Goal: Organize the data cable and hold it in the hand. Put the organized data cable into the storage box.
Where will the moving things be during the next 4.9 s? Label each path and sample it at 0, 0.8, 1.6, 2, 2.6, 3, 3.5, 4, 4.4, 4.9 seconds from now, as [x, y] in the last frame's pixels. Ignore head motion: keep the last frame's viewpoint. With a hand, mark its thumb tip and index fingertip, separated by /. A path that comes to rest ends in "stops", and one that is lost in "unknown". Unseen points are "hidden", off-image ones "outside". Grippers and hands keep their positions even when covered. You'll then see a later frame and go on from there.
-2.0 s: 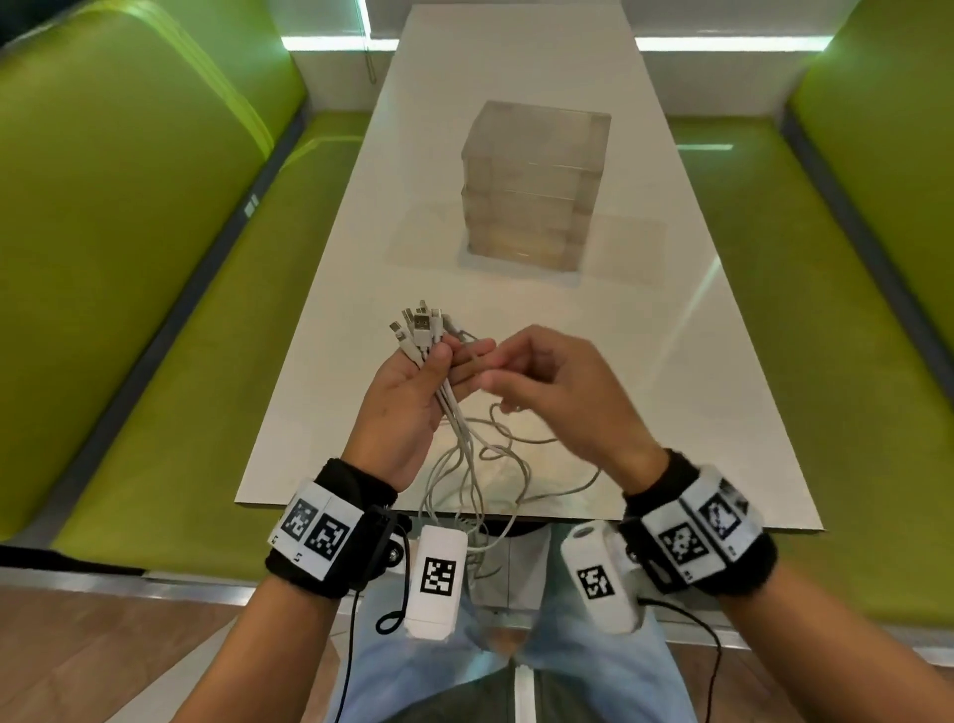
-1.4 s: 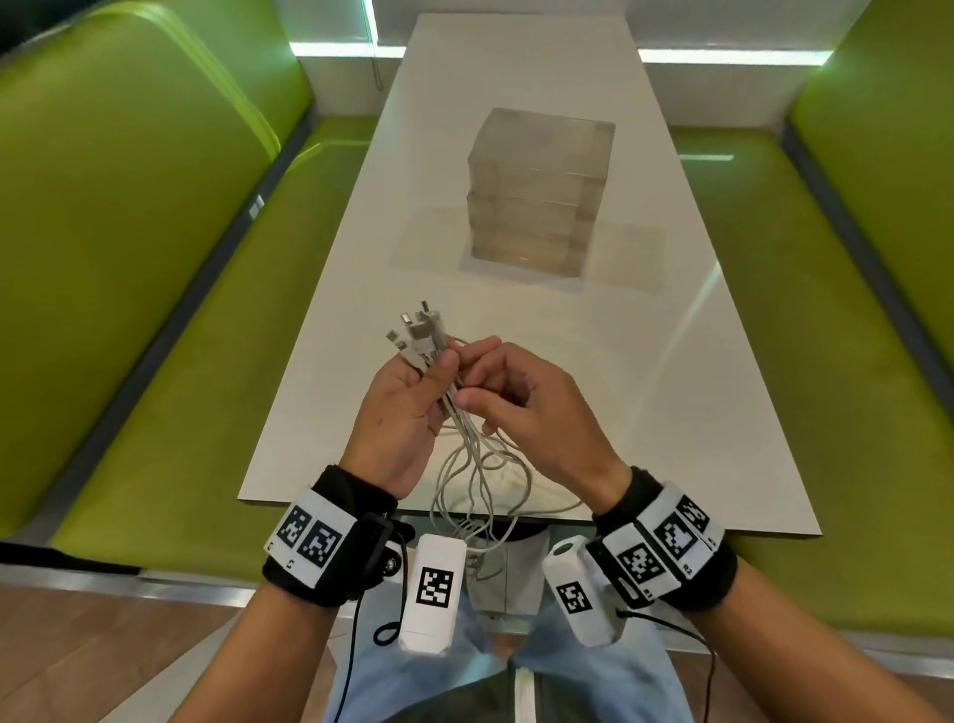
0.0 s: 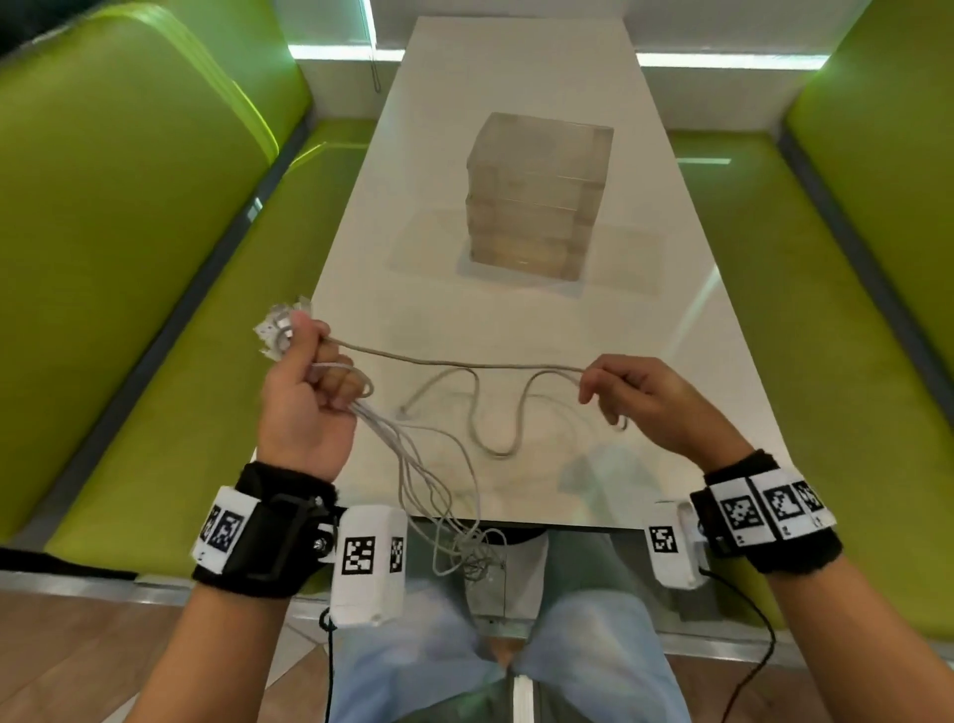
bundle of white data cables: [376, 420] [464, 433] [485, 419] [381, 392] [451, 437] [461, 455] [441, 451] [420, 453] [482, 472] [454, 435]
left hand: [300, 315]/[322, 337] [478, 368]/[480, 384] [511, 396]/[490, 423] [361, 336]/[350, 355] [456, 392]/[449, 414] [477, 413]/[478, 425] [469, 400]/[453, 394] [413, 343]/[411, 370] [484, 319]/[492, 374] [428, 314]/[433, 351]
right hand: [587, 371]/[585, 401] [504, 370]/[505, 392] [507, 372]/[501, 384] [525, 448]/[517, 462] [529, 495]/[504, 448] [512, 438]/[501, 429] [506, 462]/[488, 432] [524, 526]/[525, 522] [448, 449]/[447, 443] [451, 452]/[459, 480]

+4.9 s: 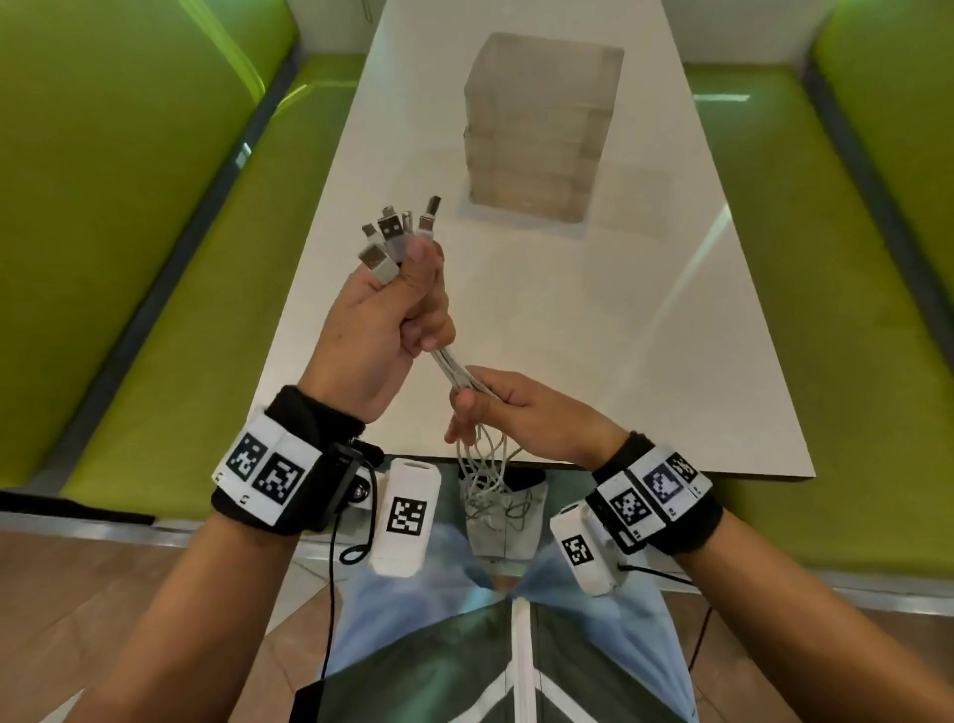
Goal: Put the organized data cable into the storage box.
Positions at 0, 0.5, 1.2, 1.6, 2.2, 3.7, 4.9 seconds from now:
bundle of white data cables: [452, 370] [419, 372] [484, 385] [455, 355] [471, 350] [579, 377] [554, 308]
left hand: [423, 243]/[429, 281] [368, 206]/[377, 249] [479, 239]/[461, 262] [424, 134]/[412, 182] [529, 145]/[520, 200] [633, 315]/[635, 276] [554, 329]/[547, 356]
right hand: [449, 387]/[458, 417] [445, 410]/[467, 443] [540, 436]/[543, 472] [525, 472]/[527, 489] [492, 485]/[482, 440] [630, 276]/[613, 259] [601, 278]/[608, 300]

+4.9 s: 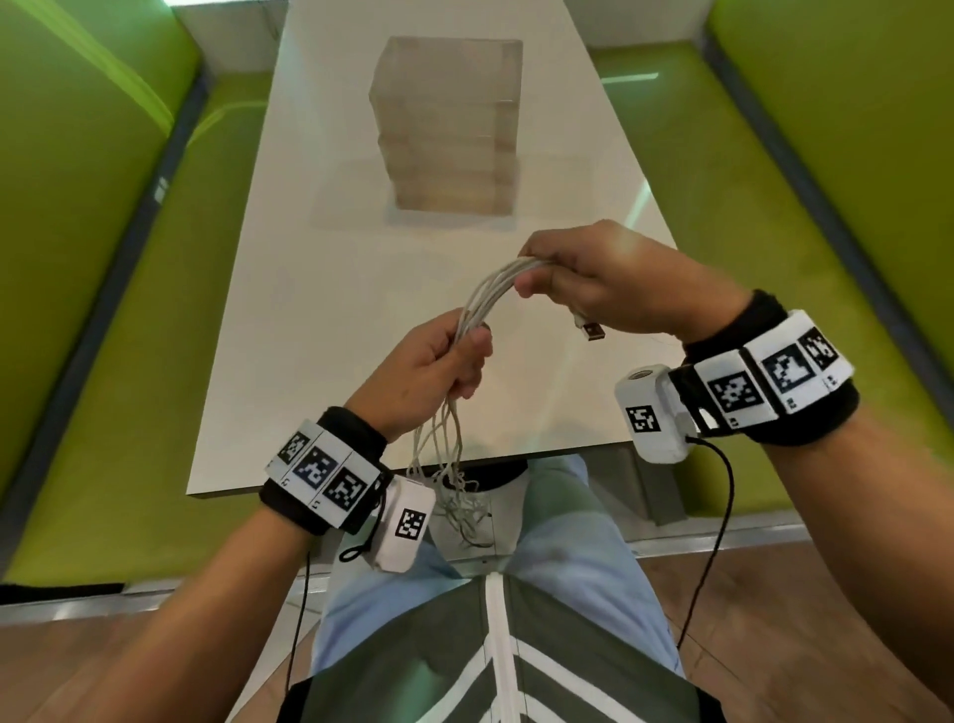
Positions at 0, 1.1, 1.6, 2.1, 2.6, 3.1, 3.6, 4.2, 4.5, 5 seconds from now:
bundle of white data cables: [480, 303] [457, 364] [452, 379] [526, 257] [573, 221] [465, 420] [504, 407] [492, 414] [473, 377] [493, 328]
left hand: [484, 324]/[482, 350] [452, 282]/[470, 302] [453, 292]/[472, 320] [486, 357]/[499, 414] [482, 380]/[476, 439] [491, 353]/[505, 443] [503, 399]/[483, 440] [497, 420]/[464, 452] [467, 367]/[501, 392] [448, 378]/[441, 384]
right hand: [518, 267]/[530, 287] [441, 379]/[448, 418] [438, 389]/[463, 425] [513, 269]/[500, 303] [555, 237]/[544, 273] [509, 408]/[508, 432] [495, 453]/[488, 408] [482, 448]/[500, 449] [506, 388]/[532, 394] [529, 334]/[566, 340]

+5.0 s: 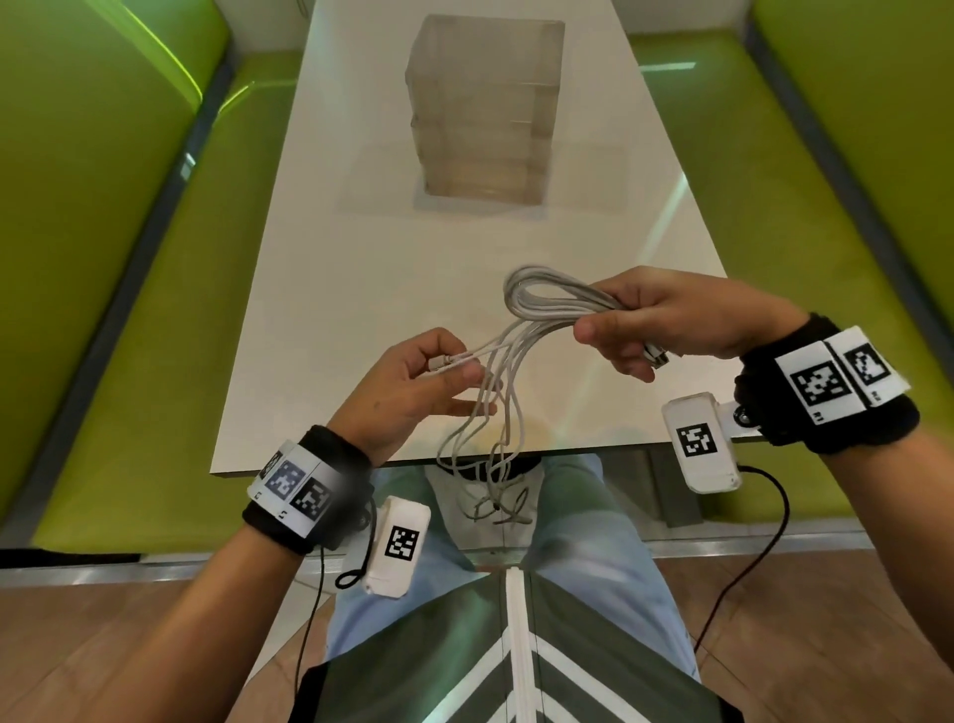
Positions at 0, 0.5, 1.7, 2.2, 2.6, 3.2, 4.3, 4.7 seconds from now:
bundle of white data cables: [529, 321] [542, 309] [574, 285] [602, 275] [575, 294] [546, 328] [498, 347] [485, 349]
left hand: [478, 371]/[471, 376] [475, 351]/[450, 355] [452, 362]/[486, 339] [455, 354]/[459, 366] [504, 419]/[493, 400] [580, 388]/[574, 414] [519, 292]/[491, 314] [494, 286]/[494, 302]
right hand: [567, 329]/[606, 337] [575, 316]/[614, 328] [606, 286]/[643, 305] [637, 277]/[674, 298] [601, 301]/[631, 318] [562, 347]/[601, 351] [481, 372]/[497, 375] [454, 385]/[482, 392]

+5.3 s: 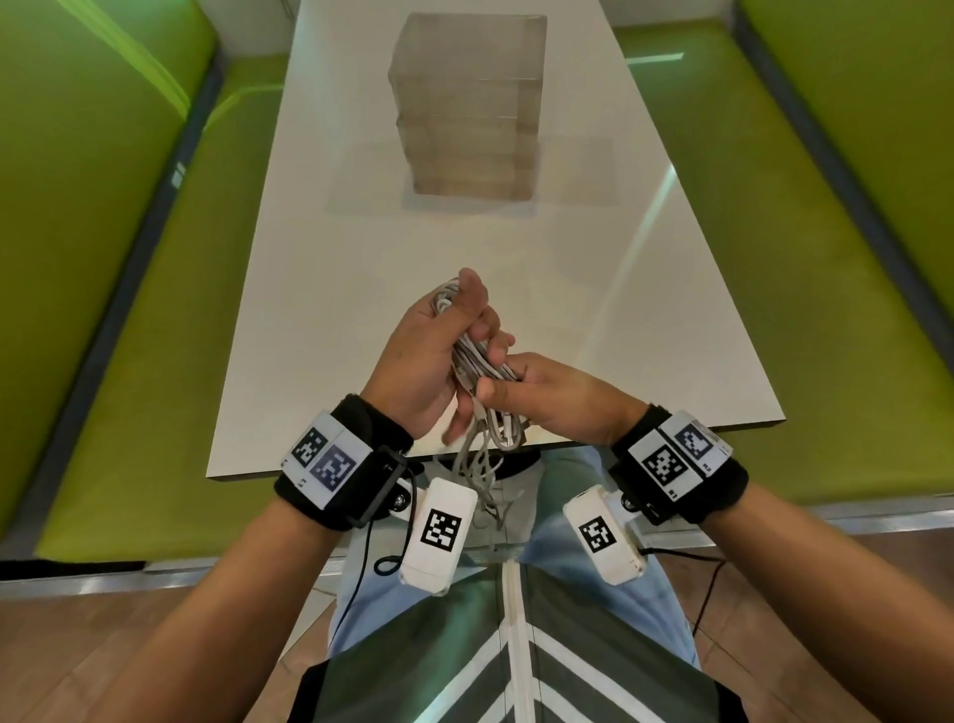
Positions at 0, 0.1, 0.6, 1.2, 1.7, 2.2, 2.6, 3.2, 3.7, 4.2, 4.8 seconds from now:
bundle of white data cables: [477, 365] [477, 370] [491, 344] [543, 250] [591, 208] [530, 358] [493, 442] [509, 427] [513, 428] [518, 386] [556, 270]
left hand: [473, 267]/[484, 322] [480, 275]/[484, 329] [487, 265]/[506, 288] [532, 359]/[535, 401] [527, 371]/[525, 416] [464, 335]/[531, 437] [520, 372]/[550, 474] [538, 396]/[512, 456] [548, 395]/[511, 457] [533, 381]/[564, 398] [491, 313]/[518, 339]
right hand: [466, 388]/[456, 413] [464, 390]/[462, 417] [468, 372]/[463, 384] [511, 263]/[531, 315] [556, 228]/[557, 269] [540, 402]/[565, 414] [533, 446]/[545, 440] [521, 454]/[508, 457] [508, 453]/[511, 450] [532, 408]/[548, 403] [559, 304]/[581, 323]

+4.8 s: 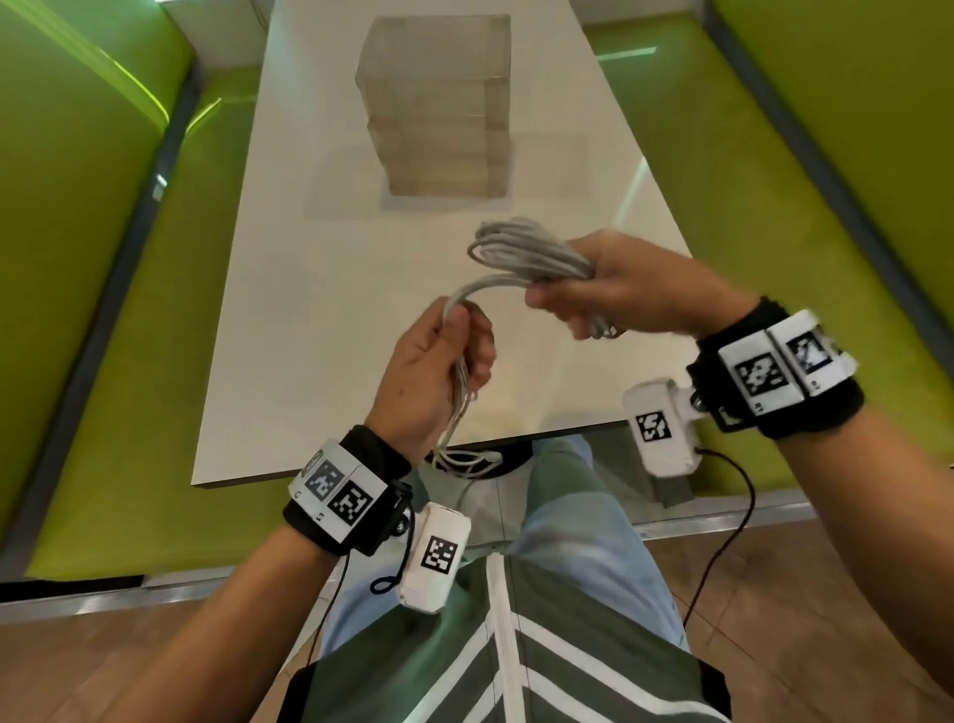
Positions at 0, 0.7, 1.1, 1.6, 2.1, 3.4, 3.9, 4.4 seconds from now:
bundle of white data cables: [522, 261] [500, 332] [480, 356] [462, 364] [470, 332] [497, 324] [484, 390] [488, 412]
left hand: [461, 307]/[490, 331] [442, 266]/[492, 284] [491, 306]/[490, 306] [479, 292]/[474, 301] [456, 283]/[463, 268] [476, 341]/[484, 389] [434, 285]/[508, 417] [512, 427]/[491, 457]
right hand: [526, 294]/[550, 312] [474, 366]/[492, 374] [449, 389]/[473, 408] [434, 388]/[458, 419] [440, 355]/[451, 383] [502, 380]/[522, 372] [518, 393]/[515, 396] [504, 456]/[521, 433]

